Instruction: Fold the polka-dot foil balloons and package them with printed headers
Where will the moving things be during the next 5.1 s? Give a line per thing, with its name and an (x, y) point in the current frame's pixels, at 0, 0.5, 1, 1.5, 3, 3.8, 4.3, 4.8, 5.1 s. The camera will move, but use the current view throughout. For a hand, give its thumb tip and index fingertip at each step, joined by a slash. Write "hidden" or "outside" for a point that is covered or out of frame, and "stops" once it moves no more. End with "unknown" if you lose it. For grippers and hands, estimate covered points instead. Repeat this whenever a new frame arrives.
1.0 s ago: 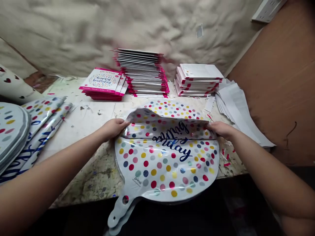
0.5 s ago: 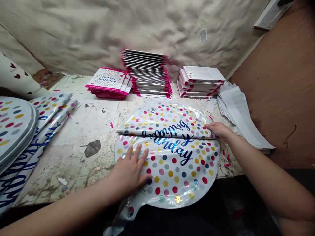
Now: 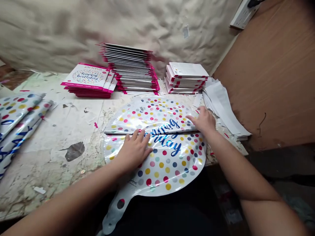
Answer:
polka-dot happy birthday foil balloon: (155, 119) (155, 119) (150, 119) (134, 118) (169, 150) (168, 149) (158, 151) (163, 151) (161, 141)
left hand: (152, 147)/(150, 134) (154, 147)/(147, 130) (167, 150)/(160, 132) (162, 150)/(161, 141) (144, 136)/(144, 131) (152, 116)/(156, 118) (170, 141)/(178, 133) (175, 144)/(182, 134) (163, 139)/(169, 129)
right hand: (184, 118)/(193, 112) (191, 135)/(198, 126) (179, 112)/(176, 102) (130, 135)/(126, 126) (187, 153)/(176, 146) (189, 155)/(177, 151) (177, 151)/(168, 150) (182, 157)/(175, 159) (183, 139)/(181, 146)

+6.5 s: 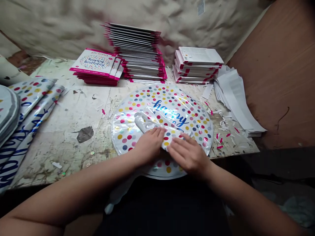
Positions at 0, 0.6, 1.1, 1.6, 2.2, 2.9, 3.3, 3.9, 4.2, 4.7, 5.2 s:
polka-dot happy birthday foil balloon: (163, 133) (166, 150) (169, 128) (169, 131) (165, 129) (156, 122) (170, 162) (212, 123) (211, 124) (207, 127) (202, 123)
white and pink printed packaging envelope: (200, 55) (200, 55) (200, 55) (200, 55) (200, 55) (199, 53) (188, 84) (172, 133) (169, 131) (170, 131) (167, 129)
left hand: (161, 146)/(164, 131) (152, 150)/(159, 146) (154, 138)/(154, 142) (161, 137)/(163, 130) (154, 125)/(153, 126) (148, 125)/(155, 125) (151, 159)/(161, 153) (190, 131)/(190, 130) (189, 134)/(190, 131) (193, 136)/(191, 133) (192, 138)/(193, 137)
right hand: (179, 150)/(169, 146) (177, 150)/(170, 147) (175, 139)/(176, 143) (176, 122)/(176, 133) (163, 133)/(171, 117) (189, 59)/(187, 58) unknown

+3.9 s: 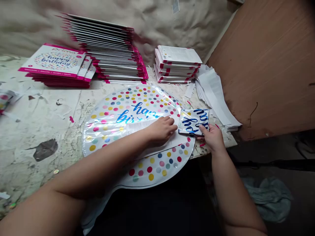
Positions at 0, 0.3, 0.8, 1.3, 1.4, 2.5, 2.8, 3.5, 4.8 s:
polka-dot happy birthday foil balloon: (194, 123) (193, 124) (189, 128) (184, 123) (185, 126) (175, 108) (144, 85) (125, 110) hidden
white and pink printed packaging envelope: (155, 136) (152, 134) (152, 134) (148, 132) (148, 132) (144, 119) (129, 107) (99, 106) (129, 154)
left hand: (173, 134)/(173, 132) (172, 136)/(173, 133) (175, 139)/(173, 135) (174, 140)/(176, 139) (174, 141)/(175, 140) (173, 122)/(170, 122) (112, 109)/(84, 80) (113, 127)/(77, 87) (129, 138)/(132, 126)
right hand: (198, 126)/(199, 127) (198, 127)/(197, 129) (194, 132)/(195, 134) (188, 124)/(190, 124) (188, 122)/(189, 124) (172, 134)/(179, 110) (162, 110)/(162, 105) (145, 117)/(149, 103) (145, 131)/(143, 118)

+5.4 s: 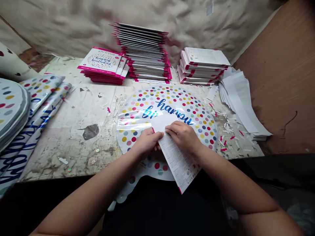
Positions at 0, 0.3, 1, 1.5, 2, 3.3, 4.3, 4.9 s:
white and pink printed packaging envelope: (177, 151) (178, 152) (162, 132) (170, 137) (175, 137) (175, 124) (167, 127) (186, 86)
left hand: (164, 134)/(163, 137) (165, 137)/(164, 140) (153, 138)/(155, 141) (155, 140)/(161, 133) (163, 165)/(165, 146) (163, 152)/(167, 153) (158, 130)/(155, 125) (142, 84)/(148, 77)

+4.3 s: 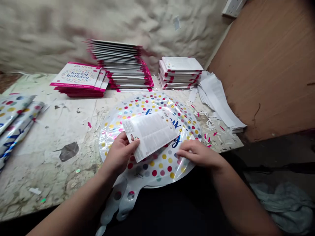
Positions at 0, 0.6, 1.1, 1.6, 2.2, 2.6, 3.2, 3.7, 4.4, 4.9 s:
polka-dot happy birthday foil balloon: (153, 131) (153, 131) (153, 131) (153, 135) (155, 137) (154, 133) (155, 120) (150, 116) (150, 116) (143, 107)
white and pink printed packaging envelope: (151, 134) (160, 100) (116, 46) stops
left hand: (142, 139)/(139, 135) (114, 98)/(121, 91) (119, 50)/(126, 42) (142, 178)/(152, 165) (96, 182)/(96, 171) (111, 164)/(122, 162) unknown
right hand: (176, 151)/(177, 156) (174, 108)/(173, 101) (183, 122)/(178, 117) (184, 175)/(171, 168) (185, 169)/(176, 169) (190, 156)/(180, 148) (191, 122)/(192, 128) (184, 111)/(189, 114) (198, 128)/(197, 119) (134, 113)/(132, 111)

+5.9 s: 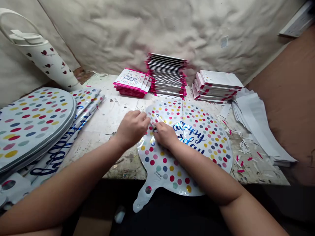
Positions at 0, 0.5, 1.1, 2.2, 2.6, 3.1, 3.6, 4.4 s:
polka-dot happy birthday foil balloon: (165, 115) (174, 121) (176, 150) (170, 139) (171, 142) (179, 146) (188, 164) (190, 145)
left hand: (148, 125)/(147, 128) (148, 129)/(148, 123) (191, 146)/(196, 137) (177, 168)/(179, 149) (177, 169)/(179, 149) (170, 158)/(180, 148) (174, 166)/(182, 164) (181, 151)/(183, 141)
right hand: (154, 133)/(153, 128) (199, 137)/(190, 131) (198, 164)/(189, 163) (190, 139)/(188, 128) (196, 152)/(192, 137) (202, 165)/(205, 146) (200, 170)/(190, 166) (198, 141)/(197, 147)

